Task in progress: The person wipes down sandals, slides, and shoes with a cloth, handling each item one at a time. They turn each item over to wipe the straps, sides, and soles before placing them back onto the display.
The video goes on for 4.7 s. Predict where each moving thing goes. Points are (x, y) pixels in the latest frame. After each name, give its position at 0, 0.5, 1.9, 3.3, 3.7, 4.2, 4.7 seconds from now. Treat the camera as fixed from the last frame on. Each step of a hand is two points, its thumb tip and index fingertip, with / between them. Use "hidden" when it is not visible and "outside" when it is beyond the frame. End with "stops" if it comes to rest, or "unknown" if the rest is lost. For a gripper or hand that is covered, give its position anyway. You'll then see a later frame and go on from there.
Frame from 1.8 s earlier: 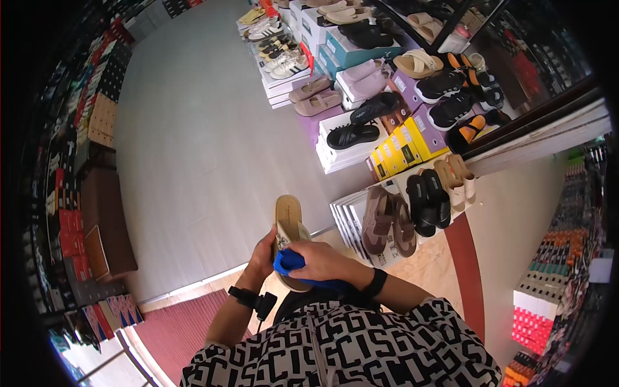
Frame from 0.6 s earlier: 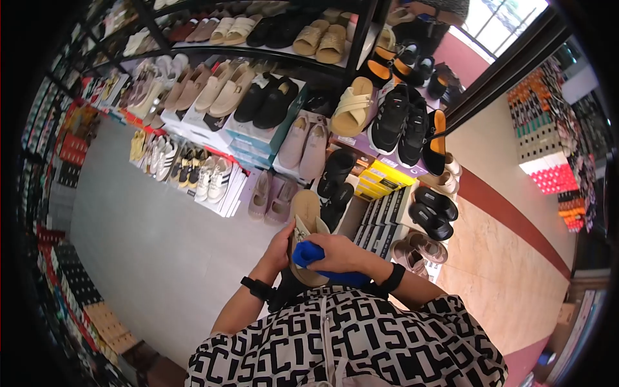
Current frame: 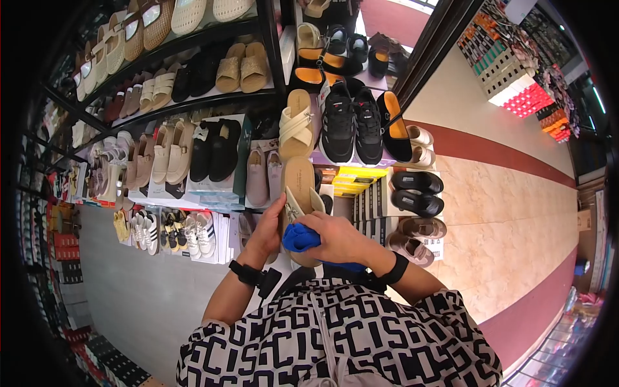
blue cloth: (305, 240) (395, 154) (402, 143) (409, 145) (415, 128) (421, 114) (427, 119)
cream cross-strap sandal: (302, 205) (300, 173) (297, 134) (285, 137) (284, 138) (292, 131) (292, 131)
black strap shoe with orange insole: (395, 125) (395, 125) (395, 125) (400, 115) (401, 103) (401, 88) (405, 91)
black sneaker with white stripes: (368, 126) (368, 126) (368, 126) (368, 126) (368, 126) (368, 126) (384, 126)
left hand: (282, 195)/(299, 193) (275, 156)/(292, 151) (276, 121)/(292, 115) (274, 114)/(282, 121) (270, 119)/(278, 129) (306, 93)/(299, 89) (383, 119)/(376, 103)
right hand: (306, 254)/(298, 224) (385, 151)/(386, 131) (400, 144)/(398, 129) (406, 148)/(407, 132) (419, 135)/(417, 118) (423, 121)/(422, 103) (430, 125)/(428, 107)

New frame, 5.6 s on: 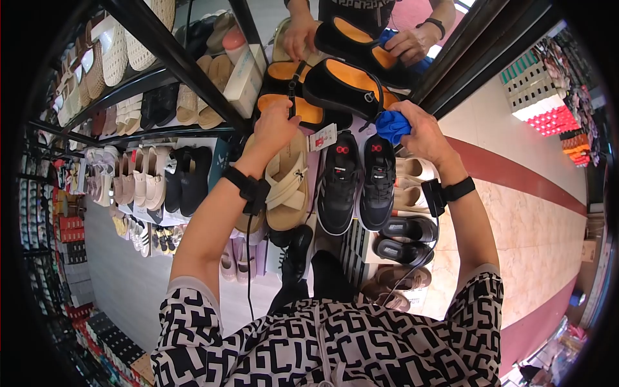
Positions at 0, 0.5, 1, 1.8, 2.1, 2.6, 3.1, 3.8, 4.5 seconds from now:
blue cloth: (393, 126) (387, 128) (423, 175) (291, 327) (283, 353) (349, 383) outside (471, 359) (505, 288)
black strap shoe with orange insole: (350, 90) (347, 97) (344, 108) stops
left hand: (300, 118)/(290, 100) (332, 111)/(313, 78) (312, 118)/(292, 90) (279, 316)/(284, 298) (272, 339)/(276, 331) (348, 369)/(352, 361) (429, 381)/(426, 378) (482, 347)/(481, 345) (507, 277)/(503, 269)
right hand: (404, 134)/(393, 110) (386, 133)/(379, 113) (424, 157)/(424, 137) (276, 323)/(280, 296) (271, 353)/(277, 329) outside/(344, 376) outside (477, 358)/(472, 350) (508, 283)/(500, 281)

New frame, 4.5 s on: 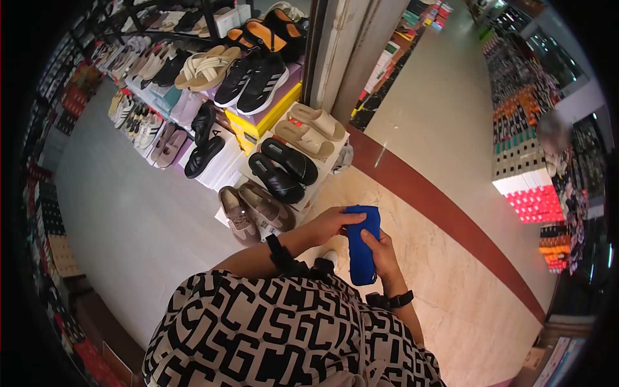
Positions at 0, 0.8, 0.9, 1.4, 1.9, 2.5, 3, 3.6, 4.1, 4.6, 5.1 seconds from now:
blue cloth: (363, 244) (329, 155) (323, 149) (311, 141) (317, 115) (324, 142) (325, 131) (288, 108) (259, 132) (292, 154) (315, 176)
beige slide with logo strap: (305, 139) (305, 139) (305, 139) (305, 139) (304, 120) (301, 139) (300, 157) (303, 158) (302, 165) (298, 174) (273, 180)
left hand: (361, 214)/(366, 217) (260, 172)/(268, 172) (258, 180)/(266, 179) (277, 204)/(282, 198) (259, 166)/(269, 163) (268, 137)/(295, 118) (268, 154)/(290, 138) (277, 142)/(297, 136) (268, 150)/(287, 139) (258, 171)/(276, 154) (239, 187)/(250, 164)
right hand: (364, 231)/(357, 230) (321, 156)/(316, 148) (318, 152)/(311, 143) (309, 146)/(303, 144) (312, 120)/(306, 116) (334, 145)/(316, 134) (299, 126)/(301, 137) (268, 109)/(265, 111) (270, 129)/(252, 123) (291, 168)/(281, 168) (324, 178)/(314, 188)

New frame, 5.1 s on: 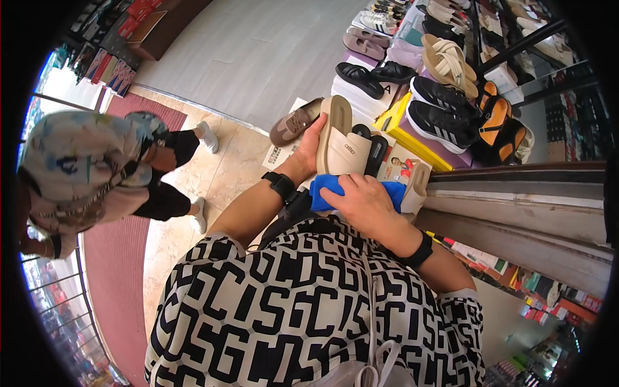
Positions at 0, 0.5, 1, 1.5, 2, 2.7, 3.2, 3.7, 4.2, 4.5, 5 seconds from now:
blue cloth: (343, 193) (361, 162) (364, 196) (401, 136) (404, 116) (390, 152) (398, 193) (367, 176) (401, 186) (412, 174) (414, 182)
beige slide with logo strap: (339, 150) (336, 142) (333, 145) (359, 165) (360, 174) (356, 147) (348, 127) (362, 133) (350, 127) (397, 146) (409, 155)
left hand: (325, 113)/(352, 122) (318, 106)/(348, 117) (310, 109)/(346, 120) (342, 118)/(374, 135) (349, 127)/(386, 159) (339, 103)/(374, 122) (324, 91)/(358, 101) (343, 97)/(374, 114) (328, 93)/(361, 102) (384, 98)/(410, 121) (403, 134)/(395, 130)
right hand: (342, 203)/(330, 193) (368, 173)/(360, 149) (371, 201)/(357, 187) (403, 151)/(404, 127) (402, 118)/(407, 97) (388, 150)/(397, 127) (395, 193)/(395, 165) (360, 182)/(346, 172) (405, 194)/(398, 180) (412, 159)/(410, 147) (420, 163)/(418, 150)

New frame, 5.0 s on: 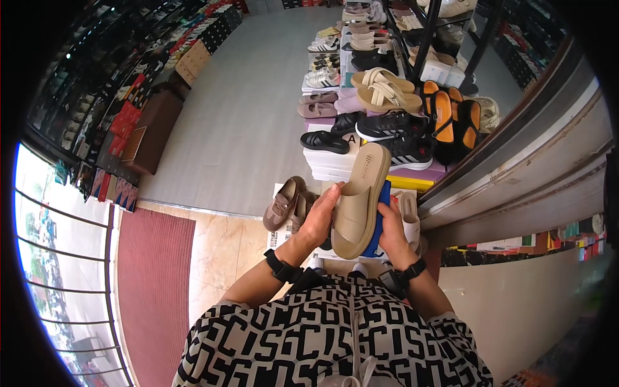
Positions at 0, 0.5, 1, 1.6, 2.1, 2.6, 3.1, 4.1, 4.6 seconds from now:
blue cloth: (379, 219) (392, 198) (459, 221) (390, 270) (393, 230) (433, 169) (392, 224) (371, 212) (396, 250)
beige slide with logo strap: (360, 200) (360, 202) (432, 236) (430, 225) (390, 215) (382, 220) (360, 194) (362, 191) (381, 226)
left hand: (338, 188)/(342, 184) (331, 189)/(356, 188) (442, 262)/(451, 240) (422, 207)/(439, 223) (373, 202)/(391, 209) (363, 218)/(390, 206) (334, 189)/(361, 193) (347, 190)/(362, 187) (374, 229)/(375, 216)
right hand: (376, 201)/(372, 190) (395, 189)/(401, 174) (449, 229)/(470, 216) (386, 284)/(391, 264) (392, 239)/(384, 227) (437, 181)/(437, 159) (387, 210)/(387, 200) (381, 225)/(376, 201) (395, 240)/(393, 226)

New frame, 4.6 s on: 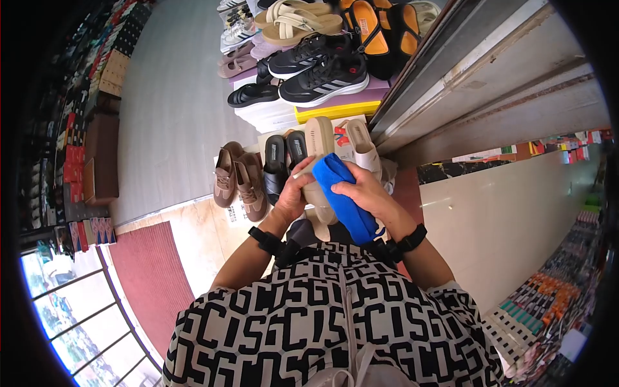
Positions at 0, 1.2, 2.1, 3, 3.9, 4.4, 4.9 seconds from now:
blue cloth: (343, 196) (359, 172) (321, 174) (332, 184) (320, 182) (280, 149) (304, 178)
beige slide with logo strap: (320, 172) (336, 162) (344, 154) stops
black slide: hidden (300, 164) (302, 164) (301, 178) (282, 202) (289, 209) (281, 210)
left hand: (314, 177)/(314, 160) (334, 148)/(331, 151) (294, 169)/(293, 176) (278, 174)/(292, 171) (248, 180)/(290, 177) (256, 183)/(295, 185) (255, 187)/(283, 179)
right hand: (336, 187)/(332, 168) (355, 158)/(350, 161) (315, 161)/(314, 160) (325, 170)/(319, 165) (297, 153)/(299, 167) (272, 149)/(261, 133) (270, 211)/(266, 201)

